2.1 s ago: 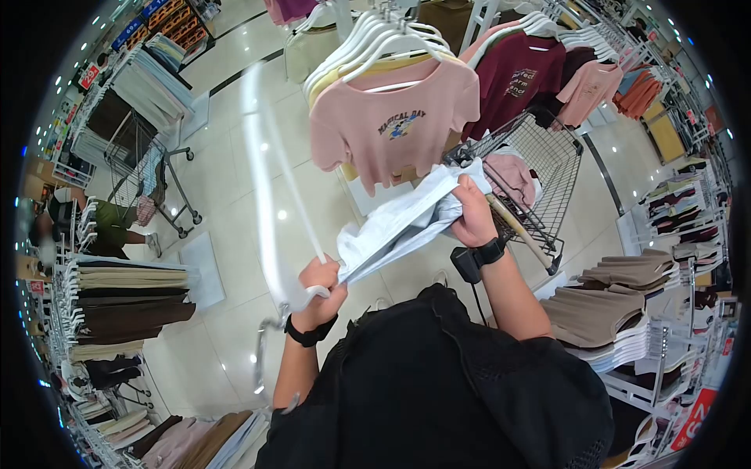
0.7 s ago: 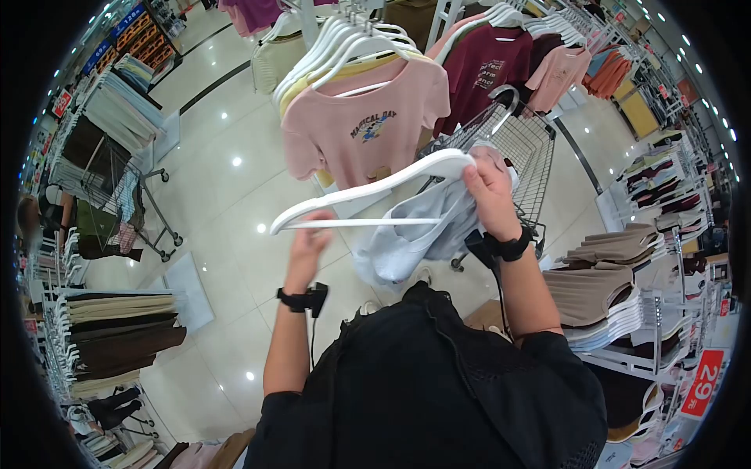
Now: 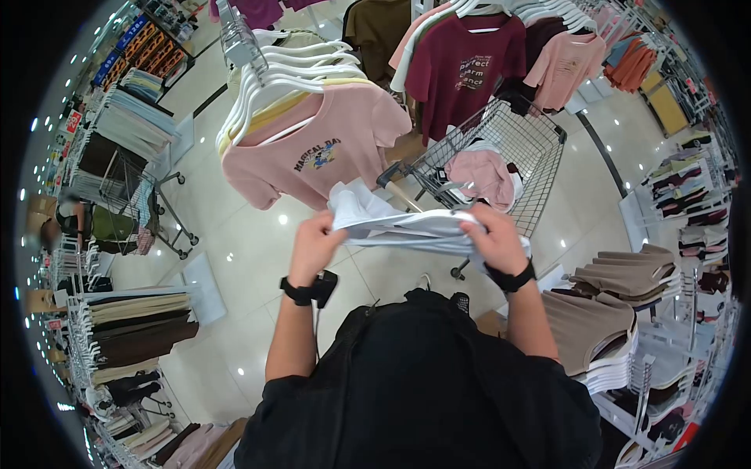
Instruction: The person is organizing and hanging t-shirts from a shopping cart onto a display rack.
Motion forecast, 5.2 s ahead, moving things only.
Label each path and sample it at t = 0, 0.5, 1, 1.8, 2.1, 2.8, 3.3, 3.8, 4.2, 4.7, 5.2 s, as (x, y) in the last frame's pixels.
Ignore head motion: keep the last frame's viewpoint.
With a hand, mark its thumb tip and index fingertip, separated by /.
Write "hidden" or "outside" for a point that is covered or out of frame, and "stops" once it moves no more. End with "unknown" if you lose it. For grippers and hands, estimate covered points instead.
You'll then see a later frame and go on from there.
light blue t-shirt: (399, 229) (401, 227) (325, 198) (316, 141) (312, 141) (322, 156) stops
white hanger: (428, 220) (401, 195) (291, 149) (281, 97) stops
white hanger: hidden hidden hidden hidden (225, 76) (263, 80) (261, 89) (335, 75) (360, 133) (457, 130) (461, 138)
left hand: (345, 236)/(338, 238) (328, 224)/(326, 211) (261, 184)/(260, 176) (245, 125)/(243, 118) (243, 122)/(242, 115) (230, 122)/(238, 120) (224, 119)/(228, 117) (254, 207)/(254, 214) (343, 158)/(332, 174) (413, 159)/(413, 171) (431, 168)/(432, 179)
right hand: (461, 228)/(461, 219) (442, 192)/(439, 184) (318, 135)/(317, 127) (333, 78)/(333, 74) (330, 80)/(330, 76) (402, 145)/(406, 140) (417, 159)/(419, 158) (471, 156)/(473, 157) (508, 164)/(508, 168) (494, 189)/(493, 193) (466, 193)/(470, 195)

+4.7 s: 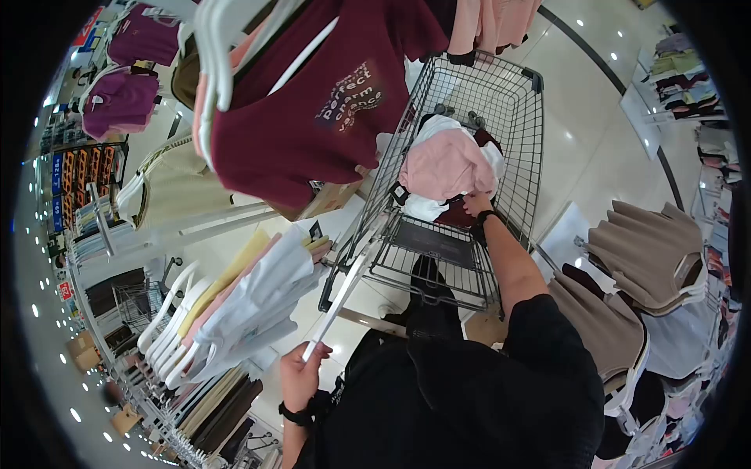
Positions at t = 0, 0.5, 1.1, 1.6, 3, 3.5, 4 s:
pink t-shirt: (446, 164) (447, 163) (433, 184) (412, 240) (245, 412) (236, 461) outside
white hanger: (350, 281) (370, 253) (371, 237) (395, 271) (266, 454) outside outside
left hand: (318, 346)/(326, 352) (344, 328)/(352, 339) (339, 306)/(345, 317) (364, 282)/(355, 303) (221, 386)/(212, 378) (236, 438)/(225, 439) (227, 453)/(227, 456)
right hand: (463, 196)/(464, 197) (435, 196)/(441, 192) (408, 233)/(411, 233) (380, 296)/(379, 290) (334, 441)/(321, 431) (296, 465)/(286, 457) (265, 461)/(244, 453)

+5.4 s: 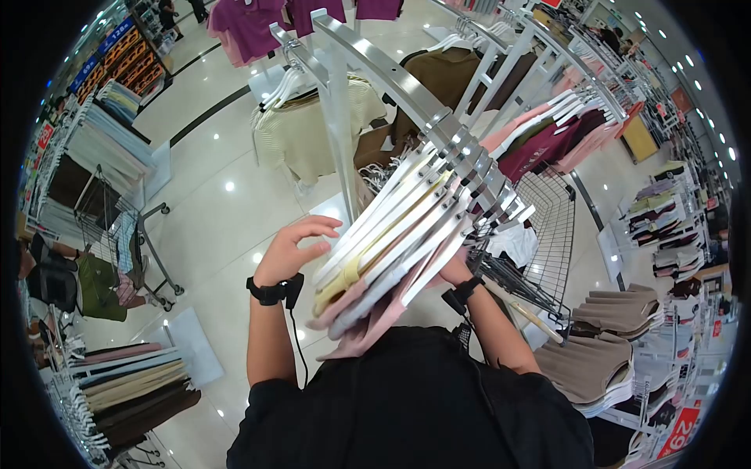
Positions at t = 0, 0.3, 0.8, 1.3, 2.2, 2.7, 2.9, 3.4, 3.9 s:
pink t-shirt: (381, 319) (408, 268) stops
white hanger: (437, 256) (454, 237) stops
white t-shirt with black trim: (514, 244) (514, 244) (514, 244) (514, 244) (514, 244) (514, 244) (514, 244) (514, 244) (506, 231)
white hanger: (378, 205) (378, 205) (385, 177) (293, 285) (394, 375) (387, 357) (419, 321) (453, 279) (460, 301)
left hand: (327, 245)/(333, 237) (352, 261)/(359, 256) (333, 216)/(332, 221) (322, 241)/(318, 241) (338, 347)/(347, 359) (381, 342)/(370, 350) (401, 318)/(388, 327) (431, 316)/(430, 335) (454, 327)/(455, 344)
right hand: (419, 255)/(418, 242) (446, 279)/(441, 276) (450, 280)/(445, 278) (458, 281)/(453, 281) (533, 156)/(479, 107) (556, 197)/(549, 188) (572, 238)/(567, 236) (522, 259)/(521, 261) (505, 259)/(506, 254)

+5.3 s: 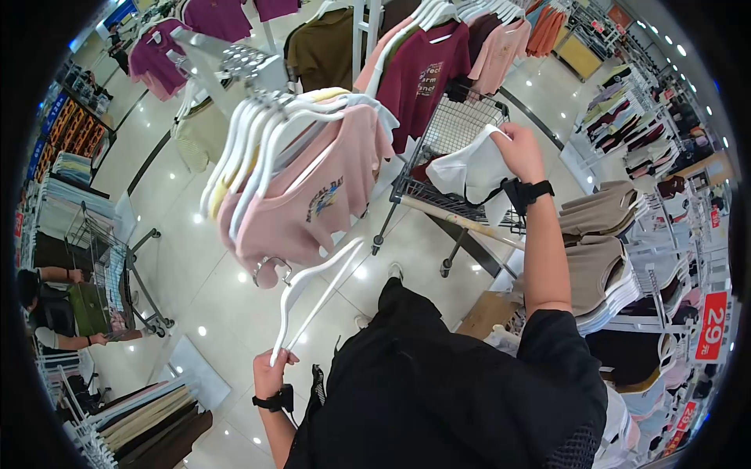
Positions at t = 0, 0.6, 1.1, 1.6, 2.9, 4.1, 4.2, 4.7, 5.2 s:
white t-shirt with black trim: (472, 174) (445, 231) (465, 225) (528, 208) (397, 365) (351, 209) (342, 191) (322, 182) (316, 201)
white hanger: (311, 287) (366, 224) (421, 224) (509, 225) (372, 350) (316, 147) (305, 138) (290, 144) (309, 172)
left hand: (285, 349)/(293, 359) (306, 319)/(312, 324) (365, 298)/(371, 304) (526, 231)/(510, 197) (350, 413)/(346, 416) (276, 221)/(270, 208) (271, 207)/(263, 191) (253, 192)/(236, 181) (210, 202)/(205, 195)
right hand: (492, 133)/(498, 138) (463, 175)/(462, 167) (496, 203)/(488, 200) (594, 204)/(565, 197) (409, 375)/(402, 361) (398, 129)/(395, 122) (388, 115)/(385, 110) (349, 103)/(341, 100) (354, 114)/(356, 119)

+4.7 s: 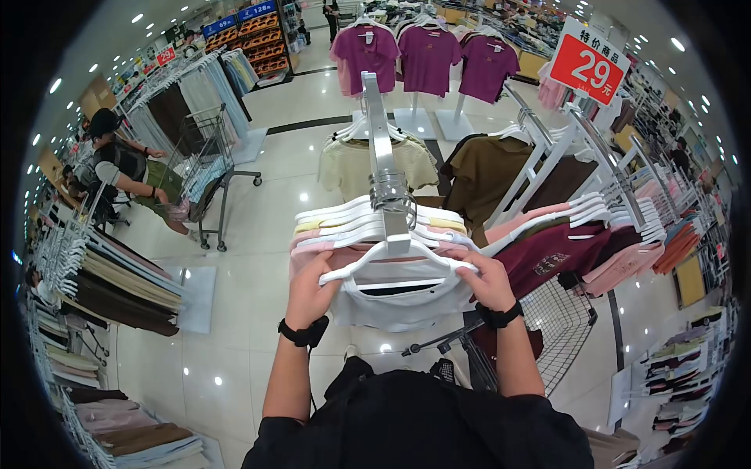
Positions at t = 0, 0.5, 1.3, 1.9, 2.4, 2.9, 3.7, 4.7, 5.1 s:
white t-shirt with black trim: (399, 299) (383, 306) (386, 300) stops
white hanger: (397, 256) (375, 266) (388, 260) stops
dark maroon t-shirt: (521, 347) (521, 347) (521, 347) (521, 347) (521, 347) (513, 340) (512, 341) (382, 421) (339, 452)
white hanger: (346, 208) (346, 208) (366, 197) (246, 299) (390, 381) (382, 367) (399, 356) (318, 377) (316, 397)
left hand: (338, 279)/(333, 259) (301, 261)/(302, 253) (323, 203)/(323, 203) (309, 277)/(312, 269) (391, 363)/(380, 371) (367, 396)/(353, 404) (368, 374)/(356, 385) (258, 375)/(263, 380) (264, 407)/(268, 412)
right hand: (458, 271)/(455, 261) (457, 279)/(457, 281) (481, 315)/(479, 315) (540, 331)/(537, 332) (529, 347)/(526, 350) (502, 331)/(505, 325) (529, 354)/(529, 352) (414, 412)/(421, 397) (341, 451)/(346, 445)

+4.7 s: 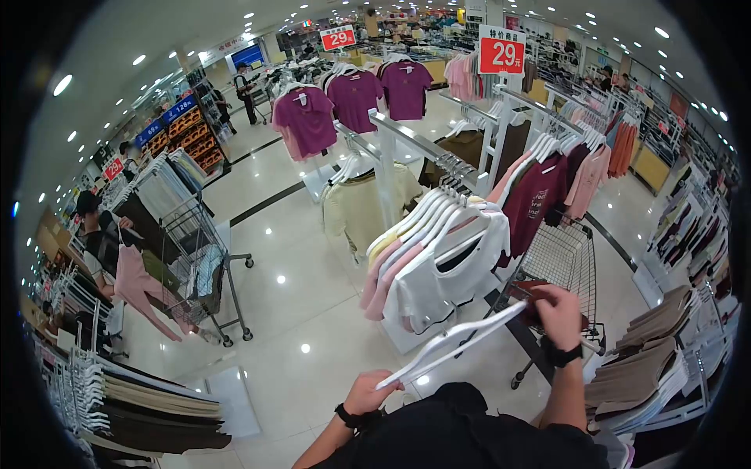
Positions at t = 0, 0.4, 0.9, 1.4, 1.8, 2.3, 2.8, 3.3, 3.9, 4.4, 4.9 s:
dark maroon t-shirt: (534, 305) (521, 340) (576, 381) outside (375, 457) (498, 437) (540, 386) (558, 372) (508, 306) (504, 270) (508, 261)
white hanger: (452, 342) (460, 359) (507, 449) (399, 457) (385, 457) (475, 422) (566, 375) (576, 358) (524, 278) (509, 251) (499, 222)
left hand: (396, 383)/(401, 386) (416, 410)/(420, 415) (436, 466)/(436, 467) outside (339, 456)/(339, 457) (467, 422)/(476, 400) (482, 350)/(481, 344) (543, 344)/(550, 337) (469, 292)/(468, 282) (458, 281)/(452, 279) (458, 262)/(457, 253)
right hand: (540, 301)/(536, 289) (516, 372)/(515, 366) (596, 410)/(591, 407) (455, 451)/(460, 447) outside/(428, 459) (520, 433)/(514, 426) (599, 398)/(601, 392) (591, 372)/(591, 367) (559, 282)/(558, 279) (539, 240)/(538, 239) (540, 223)/(536, 213)

